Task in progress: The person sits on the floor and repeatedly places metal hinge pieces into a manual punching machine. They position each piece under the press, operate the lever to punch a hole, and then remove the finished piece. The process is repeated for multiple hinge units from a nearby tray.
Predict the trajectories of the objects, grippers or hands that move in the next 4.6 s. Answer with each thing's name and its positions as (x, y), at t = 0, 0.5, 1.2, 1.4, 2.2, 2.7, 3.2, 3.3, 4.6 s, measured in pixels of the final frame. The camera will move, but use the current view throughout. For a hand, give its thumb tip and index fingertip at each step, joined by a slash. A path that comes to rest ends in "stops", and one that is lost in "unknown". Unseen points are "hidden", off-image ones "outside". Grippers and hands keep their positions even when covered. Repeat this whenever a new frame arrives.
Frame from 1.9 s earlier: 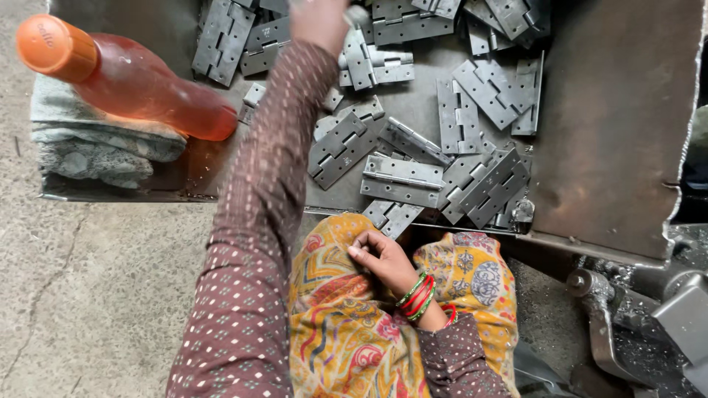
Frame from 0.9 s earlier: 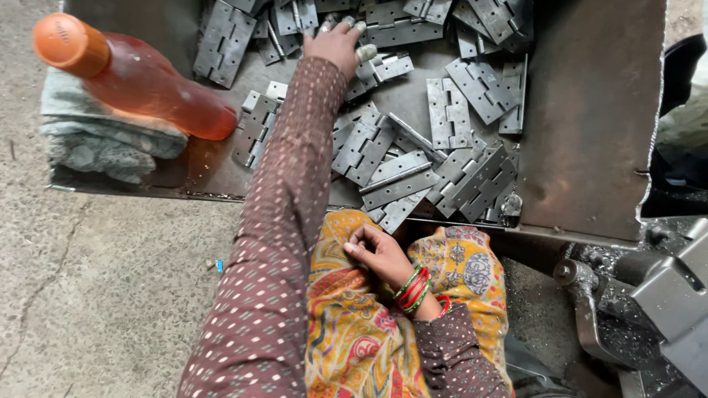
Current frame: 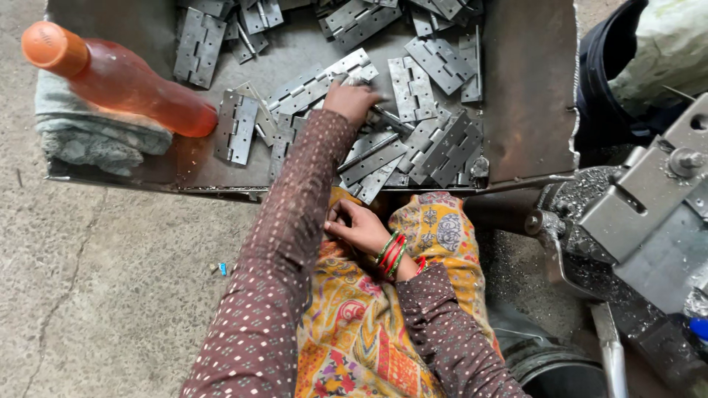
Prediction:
steel hinge: (386, 117) (421, 127) (662, 261) (657, 261) (658, 257) (669, 252) (682, 255) (685, 255) (707, 200)
metal lever handle: (610, 348) (610, 348) (610, 348) (610, 348) (580, 332) (560, 315) (509, 293) stops
left hand: (370, 108)/(381, 98) (366, 124)/(381, 109) (610, 275)/(652, 235) (597, 282)/(630, 232) (592, 268)/(638, 237) (613, 269)/(612, 242) (616, 261)/(616, 238) (614, 265)/(617, 241) (626, 225)/(625, 213)
right hand: (327, 225)/(333, 221) (321, 239)/(328, 224) outside outside (554, 368)/(592, 353) (549, 334)/(576, 336) (496, 308)/(512, 314) (497, 309)/(515, 315) (499, 311)/(521, 312)

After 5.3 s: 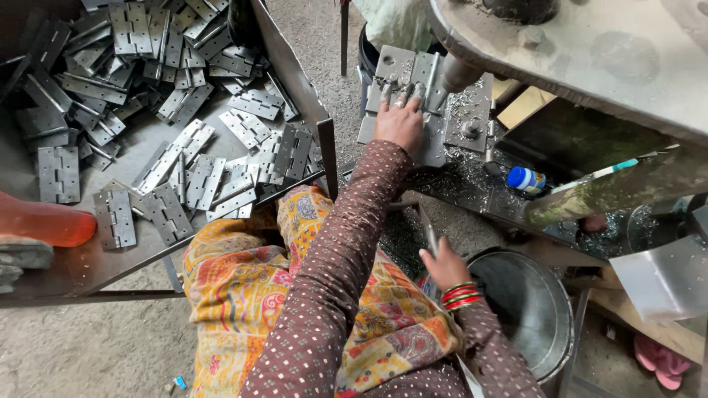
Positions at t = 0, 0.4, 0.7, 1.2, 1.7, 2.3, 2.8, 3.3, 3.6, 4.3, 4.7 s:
steel hinge: (427, 84) (422, 164) (430, 137) (408, 127) (422, 123) (423, 126) (424, 114) (429, 100) (431, 99) (437, 72) (437, 72)
left hand: (417, 117)/(416, 119) (411, 189)/(415, 174) (431, 156)/(430, 152) (415, 150)/(388, 127) (420, 153)/(415, 132) (414, 150)/(413, 134) (413, 148)/(412, 135) (420, 135)/(419, 128) (415, 137)/(416, 131) (389, 161)/(390, 140) (293, 162)/(270, 153)
right hand: (422, 248)/(439, 245) (431, 241)/(450, 229) (432, 242)/(446, 233) (432, 241)/(449, 228) (430, 240)/(449, 229) (424, 249)/(437, 243) (417, 249)/(430, 246) (417, 250)/(429, 250) (426, 254)/(440, 252) (429, 247)/(441, 245) (423, 243)/(437, 246)

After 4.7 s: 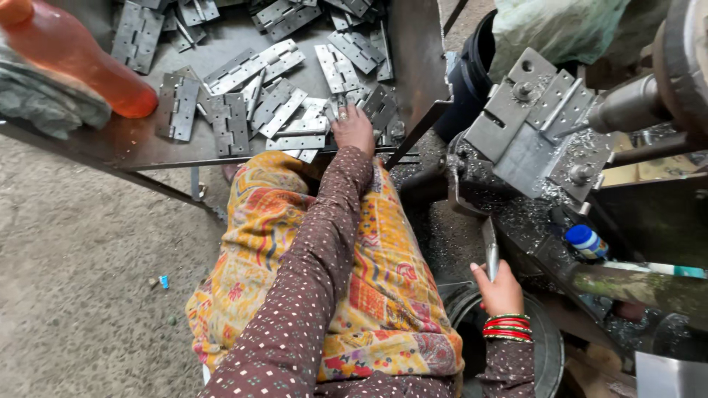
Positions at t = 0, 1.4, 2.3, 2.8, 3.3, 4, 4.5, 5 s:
steel hinge: (376, 108) (532, 159) (545, 141) (553, 128) (558, 119) (539, 192) (524, 148) (533, 165)
metal lever handle: (490, 249) (475, 259) (464, 256) (460, 257) (467, 262) (501, 262) (497, 259) (500, 255)
left hand: (373, 130)/(354, 111) (506, 189)/(507, 176) (510, 171)/(512, 159) (518, 162)/(520, 151) (529, 146)/(526, 141) (510, 217)/(516, 203) (557, 167)/(562, 156) (518, 198)/(513, 164)
right hand: (471, 265)/(481, 274) (461, 270)/(470, 275) (450, 265)/(463, 270) (452, 265)/(465, 270) (456, 271)/(467, 277) (510, 265)/(524, 262) (504, 267)/(517, 264) (500, 267)/(514, 264)

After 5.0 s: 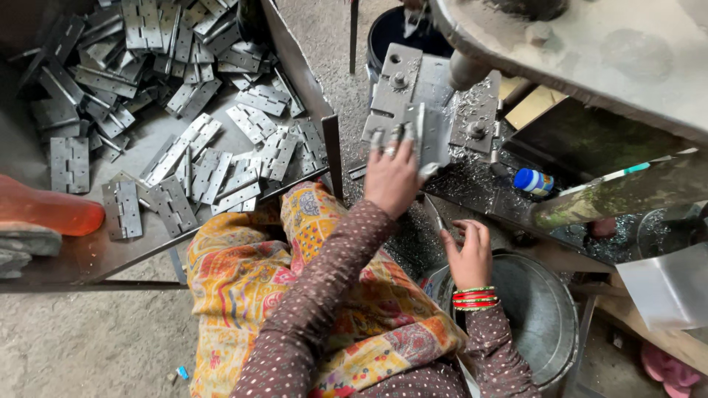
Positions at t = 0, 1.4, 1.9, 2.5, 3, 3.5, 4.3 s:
steel hinge: (417, 134) (423, 111) (429, 95) (430, 93) (438, 77) (429, 73) (429, 73)
metal lever handle: (439, 221) (434, 232) (429, 232) (422, 234) (434, 231) (437, 220) (435, 215)
left hand: (422, 166)/(407, 138) (414, 136)/(415, 122) (424, 133)/(421, 125) (420, 127)/(418, 123) (427, 105)/(424, 104) (395, 126)/(396, 109) (276, 158)/(268, 142)
right hand: (442, 232)/(456, 224) (424, 248)/(441, 246) (419, 249)/(432, 248) (414, 248)/(425, 248) (424, 248)/(439, 249) (429, 248)/(441, 246) (428, 234)/(443, 227)

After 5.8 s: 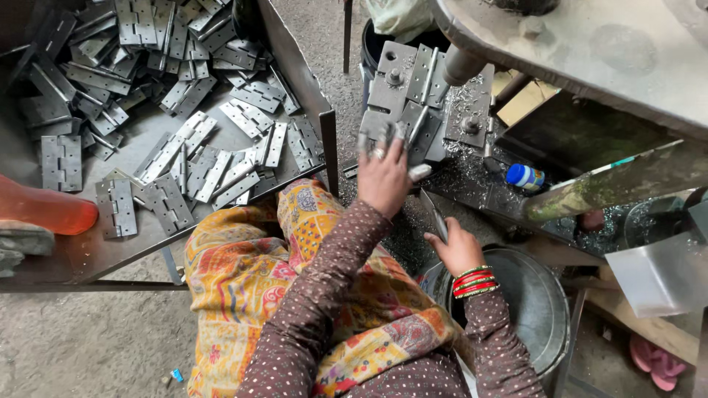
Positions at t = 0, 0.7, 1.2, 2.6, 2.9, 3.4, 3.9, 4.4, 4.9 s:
steel hinge: (429, 76) (431, 69) (433, 58) hidden hidden hidden hidden hidden hidden
steel hinge: (416, 130) (420, 130) (422, 111) (427, 99) (429, 83) (424, 102) (435, 150) (394, 120) (421, 128)
metal lever handle: (436, 218) (418, 233) (424, 234) (424, 237) (427, 233) (432, 218) (434, 218) (434, 217) (426, 229)
left hand: (404, 166)/(400, 137) (413, 158)/(408, 148) (412, 137)/(411, 128) (416, 135)/(416, 129) (417, 114)/(416, 110) (413, 141)/(413, 138) (424, 159)/(415, 145) (407, 144)/(381, 127) (417, 147)/(411, 140)
right hand: (426, 237)/(446, 226) (412, 250)/(428, 242) (416, 246)/(429, 240) (417, 248)/(434, 245) (419, 248)/(433, 249) (431, 236)/(450, 229) (438, 228)/(454, 219) (437, 228)/(451, 219) (420, 242)/(439, 235)

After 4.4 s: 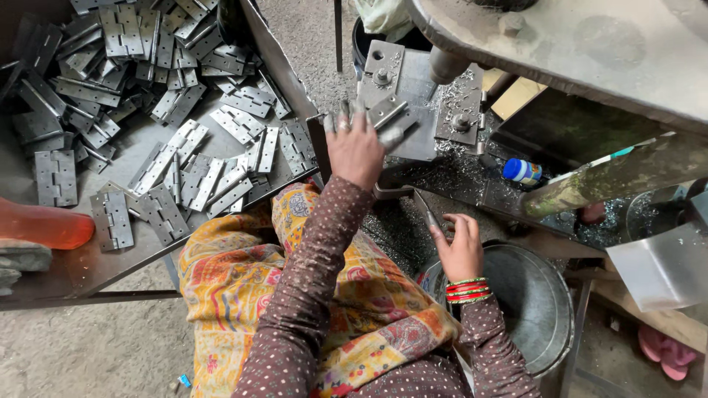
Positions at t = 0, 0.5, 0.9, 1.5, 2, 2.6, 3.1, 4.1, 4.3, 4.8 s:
steel hinge: (383, 119) (413, 126) (416, 125) (413, 128) (414, 124) (415, 100) (420, 89) (433, 65) stops
metal lever handle: (429, 217) (424, 227) (430, 224) (427, 224) (417, 231) (419, 224) (417, 229) (433, 219) (433, 216) (431, 212)
left hand: (397, 143)/(370, 127) (408, 146)/(401, 139) (405, 148)/(401, 137) (404, 153)/(400, 145) (403, 155)/(401, 141) (404, 139)/(401, 126) (411, 125)/(409, 113) (376, 149)/(375, 124) (280, 174)/(268, 156) (232, 168)/(225, 152)
right hand: (433, 228)/(447, 218) (418, 241)/(437, 233) (421, 243)/(437, 239) (421, 245)/(438, 240) (413, 243)/(426, 242) (411, 242)/(424, 238) (412, 243)/(427, 242) (424, 241)/(435, 241) (425, 238)/(439, 241) (421, 236)/(434, 237)

